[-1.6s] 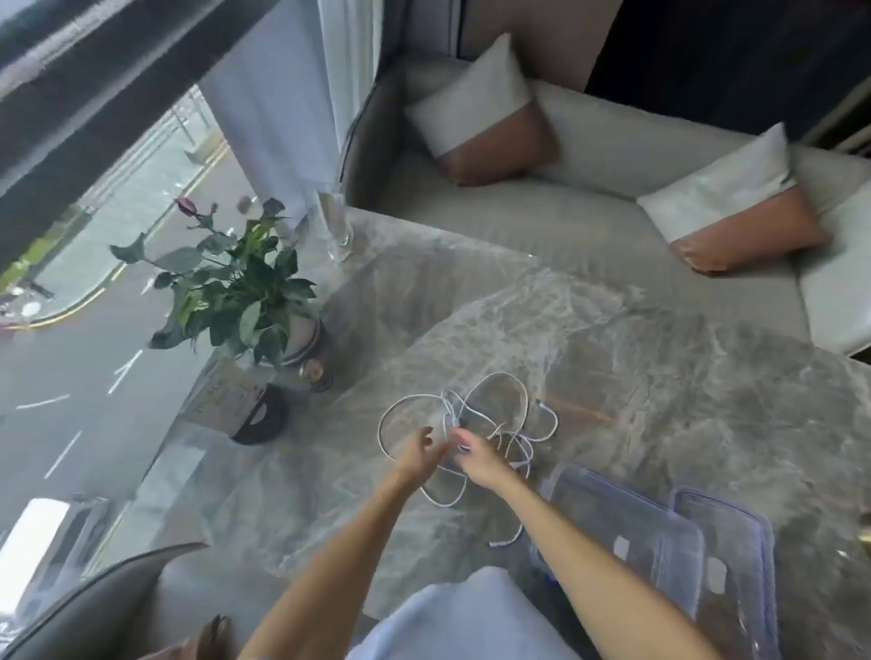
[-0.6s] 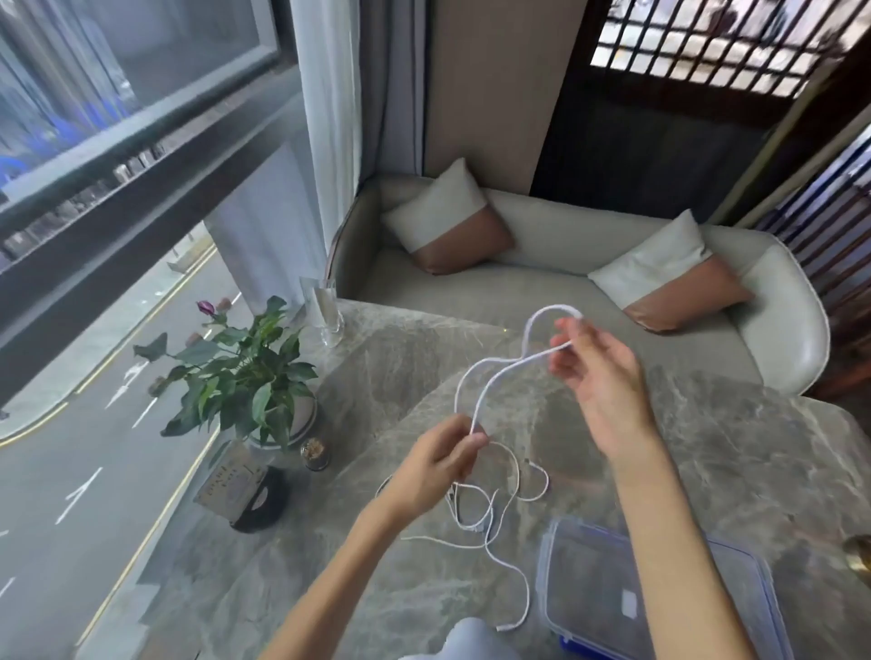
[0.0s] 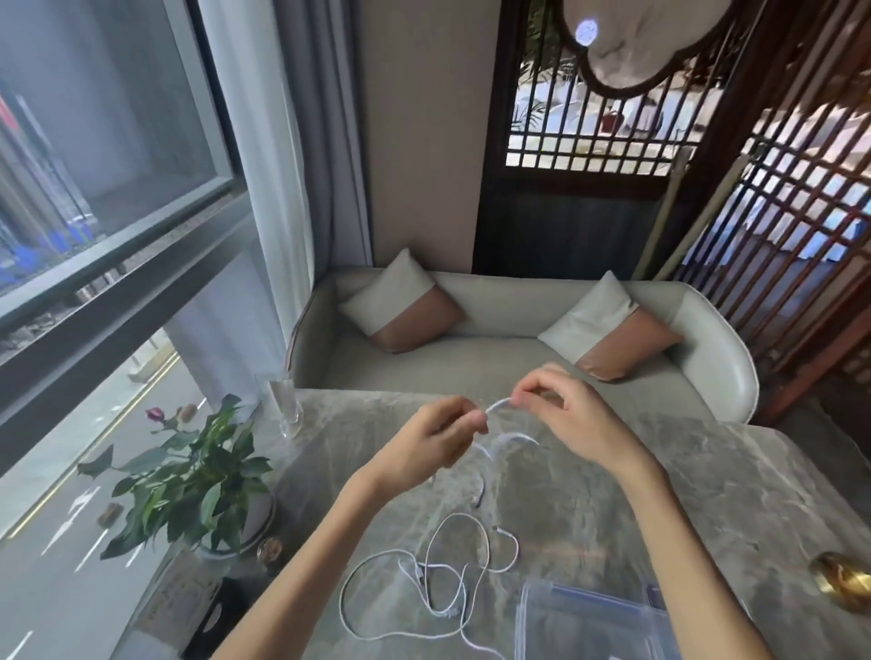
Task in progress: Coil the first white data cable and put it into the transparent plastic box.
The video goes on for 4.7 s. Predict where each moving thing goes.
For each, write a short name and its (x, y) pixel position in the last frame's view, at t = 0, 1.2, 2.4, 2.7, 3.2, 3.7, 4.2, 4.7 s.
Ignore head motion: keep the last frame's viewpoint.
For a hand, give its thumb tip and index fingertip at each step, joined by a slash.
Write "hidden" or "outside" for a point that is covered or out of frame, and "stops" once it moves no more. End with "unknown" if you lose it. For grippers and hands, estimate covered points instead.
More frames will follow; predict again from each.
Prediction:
white data cable: (497, 422) (548, 356) (568, 381) (546, 363) (502, 351) (558, 404) (504, 388) (545, 442)
left hand: (482, 410)/(482, 433) (558, 349)/(592, 326) (562, 389)/(593, 370) (553, 362)/(577, 340) (512, 351)/(531, 329) (558, 407)/(586, 401) (511, 390)/(530, 367) (536, 448)/(564, 459)
right hand: (513, 394)/(511, 400) (539, 360)/(532, 371) (598, 303)/(595, 322) (595, 318)/(596, 326) (500, 417)/(491, 432) (557, 362)/(562, 361) (521, 446)/(503, 424) (546, 438)/(552, 427)

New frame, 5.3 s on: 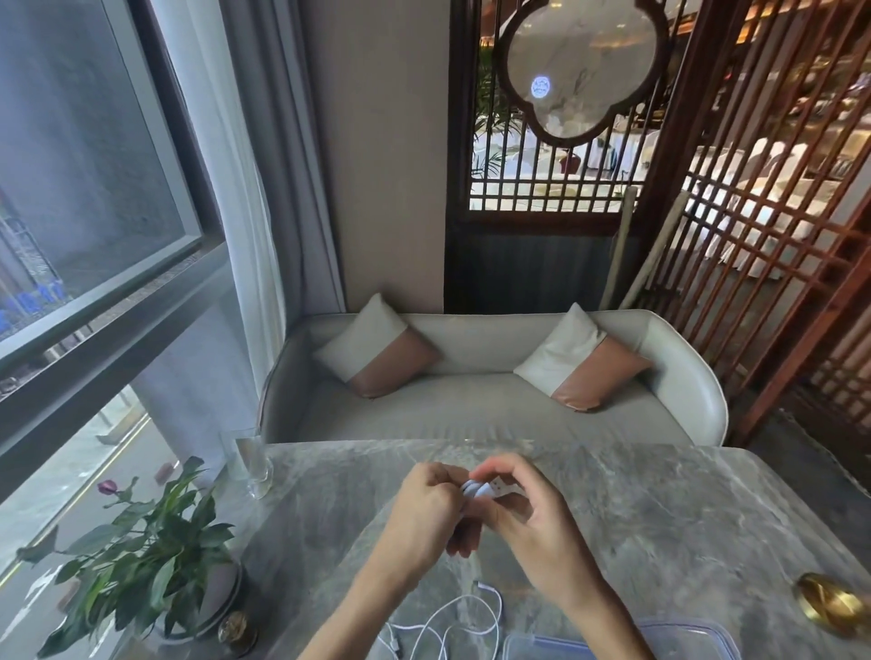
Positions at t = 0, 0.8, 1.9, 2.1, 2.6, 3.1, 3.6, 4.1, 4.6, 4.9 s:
white data cable: (478, 491) (499, 513) (503, 509) (514, 507) (528, 512) (549, 494) (500, 497) (526, 517) (550, 524) (549, 533)
left hand: (481, 503)/(480, 530) (489, 490)/(486, 488) (507, 499)/(517, 508) (506, 503)/(521, 518) (509, 542)/(500, 531) (558, 523)/(546, 512) (507, 498)/(501, 525) (537, 530)/(535, 540) (565, 554)/(550, 549) (551, 559)/(539, 575)
right hand: (461, 497)/(471, 476) (500, 480)/(498, 475) (512, 466)/(501, 464) (522, 453)/(505, 460) (542, 446)/(515, 459) (561, 437)/(544, 458) (513, 460)/(495, 464) (534, 454)/(510, 465) (569, 453)/(542, 459) (576, 456)/(549, 458)

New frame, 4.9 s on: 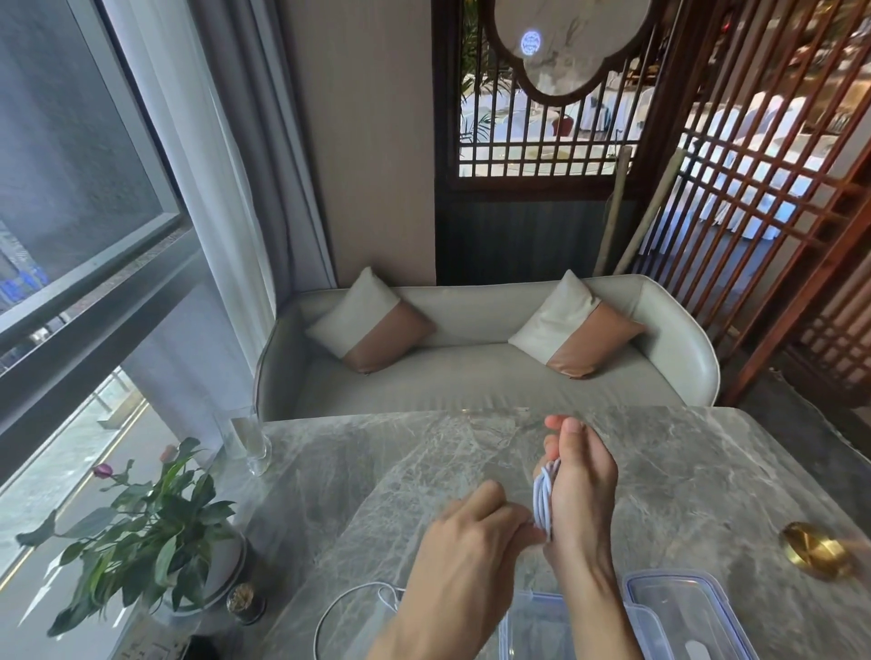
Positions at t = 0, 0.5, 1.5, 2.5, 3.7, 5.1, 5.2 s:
white data cable: (544, 498) (507, 479) (504, 492) (505, 484) (485, 486) (498, 500) (504, 505)
left hand: (546, 523)/(534, 539) (492, 478)/(488, 501) (501, 473)/(486, 490) (502, 471)/(493, 478) (487, 501)/(484, 510) (504, 493)/(518, 503) (509, 499)/(524, 514)
right hand: (571, 421)/(543, 425) (521, 424)/(521, 399) (502, 465)/(494, 449) (504, 484)/(520, 470) (495, 478)/(509, 455) (506, 475)/(490, 461) (520, 476)/(499, 466)

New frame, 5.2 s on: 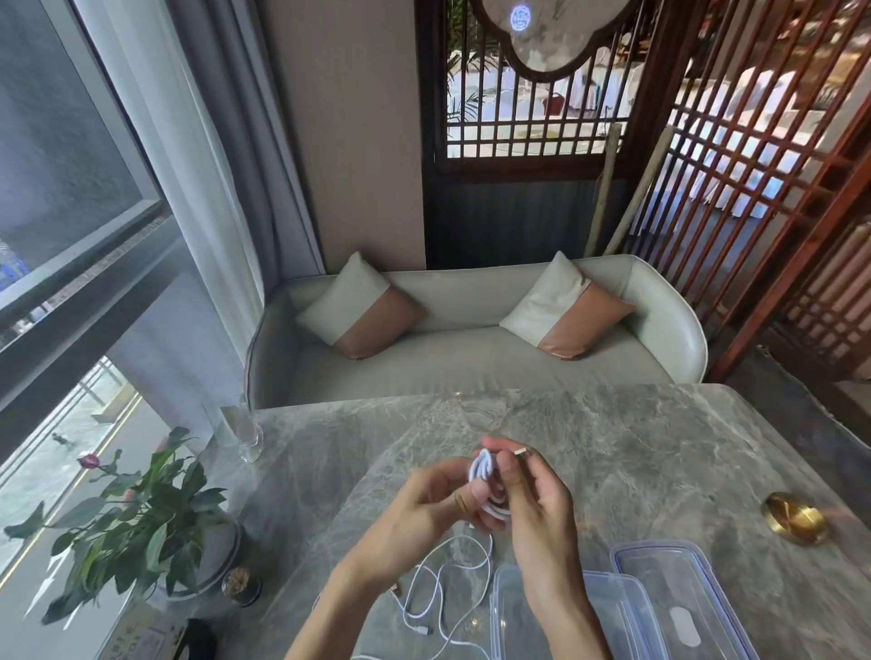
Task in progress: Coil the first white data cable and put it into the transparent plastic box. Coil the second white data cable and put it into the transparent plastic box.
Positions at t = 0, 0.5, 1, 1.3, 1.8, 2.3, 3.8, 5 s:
white data cable: (487, 482) (509, 494) (542, 507) (532, 522) (482, 517) (538, 612) (511, 594) (505, 608)
white data cable: (415, 603) (415, 603) (415, 603) (415, 603) (415, 603) (415, 603) (415, 603) (334, 513)
left hand: (491, 476)/(507, 491) (499, 515)/(513, 517) (524, 533)/(519, 550) (511, 549)/(513, 569) (470, 531)/(484, 533) (509, 648)/(524, 638) (473, 613)/(465, 608) (370, 565)/(396, 550)
right hand: (503, 453)/(482, 444) (535, 449)/(505, 463) (579, 462)/(549, 470) (564, 467)/(536, 476) (506, 501)/(483, 502) (547, 631)/(546, 598) (532, 598)/(536, 602) (412, 546)/(409, 521)

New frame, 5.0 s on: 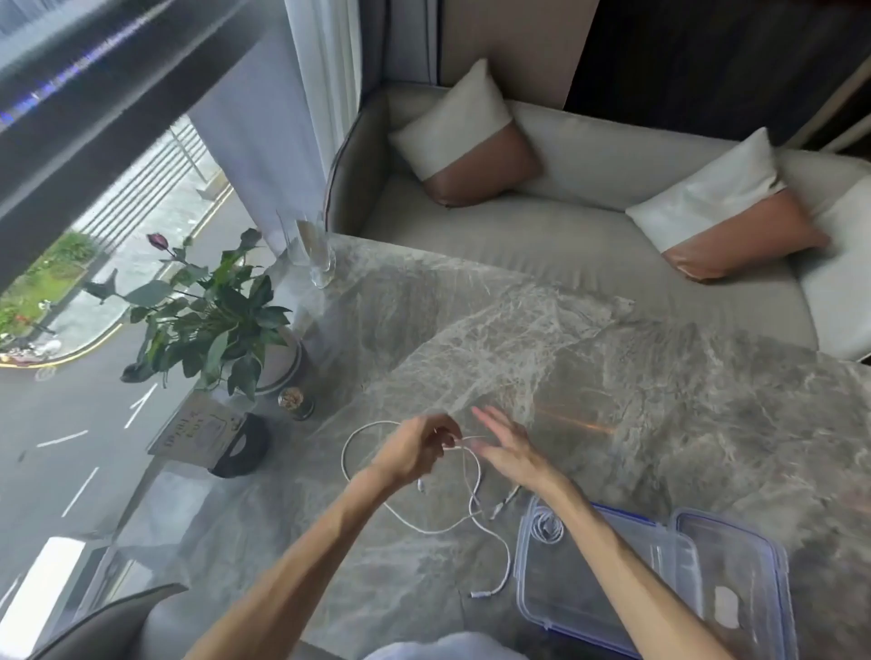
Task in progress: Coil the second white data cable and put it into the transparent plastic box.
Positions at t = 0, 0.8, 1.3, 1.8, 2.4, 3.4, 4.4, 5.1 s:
white data cable: (433, 476) (502, 425) (650, 355) (694, 44) outside outside outside outside
left hand: (424, 445)/(455, 440) (499, 391)/(532, 365) (780, 66)/(712, 199) outside outside outside (795, 291)/outside outside
right hand: (472, 442)/(473, 412) (552, 327)/(508, 272) outside unknown

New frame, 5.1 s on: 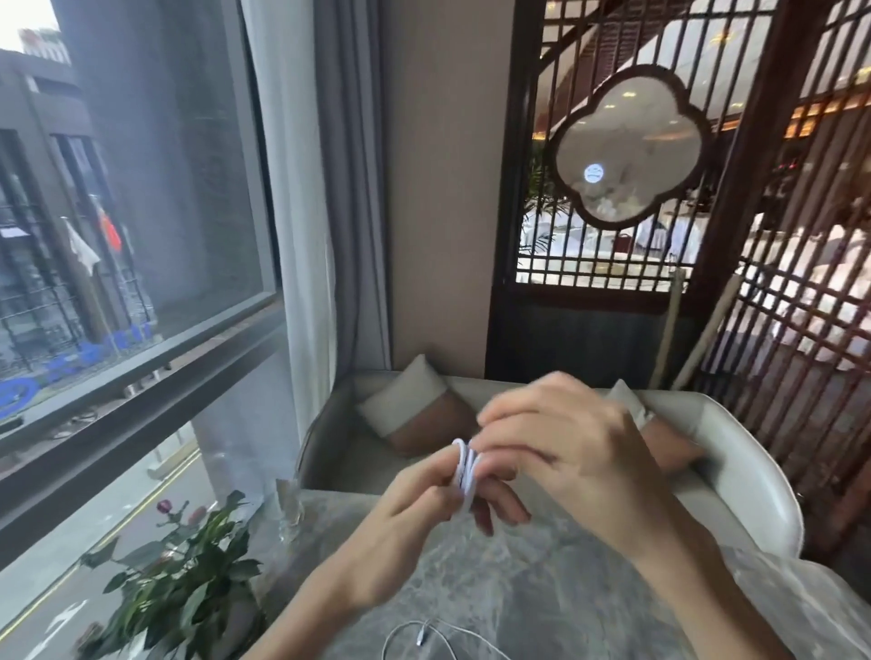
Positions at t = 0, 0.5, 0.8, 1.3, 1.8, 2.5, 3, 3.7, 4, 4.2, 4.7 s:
white data cable: (465, 472) (461, 501) (484, 490) (483, 490) (494, 503) (482, 533) (482, 537) (485, 586) (485, 580) (478, 569) (494, 573)
left hand: (468, 489)/(504, 494) (479, 470)/(501, 511) (481, 448)/(485, 472) (445, 464)/(451, 475) (469, 497)/(473, 482) (481, 532)/(472, 489) (470, 529)/(474, 532) (467, 590)/(471, 575) (455, 583)/(456, 581) (438, 559)/(443, 561) (474, 604)/(483, 608)
right hand: (481, 442)/(478, 447) (477, 466)/(458, 456) (492, 455)/(484, 452) (499, 461)/(490, 461) (502, 463)/(489, 469) (482, 491)/(471, 502) (478, 507)/(472, 510) (480, 528)/(462, 523) (485, 523)/(472, 524) (477, 518)/(472, 505) (522, 510)/(509, 545)

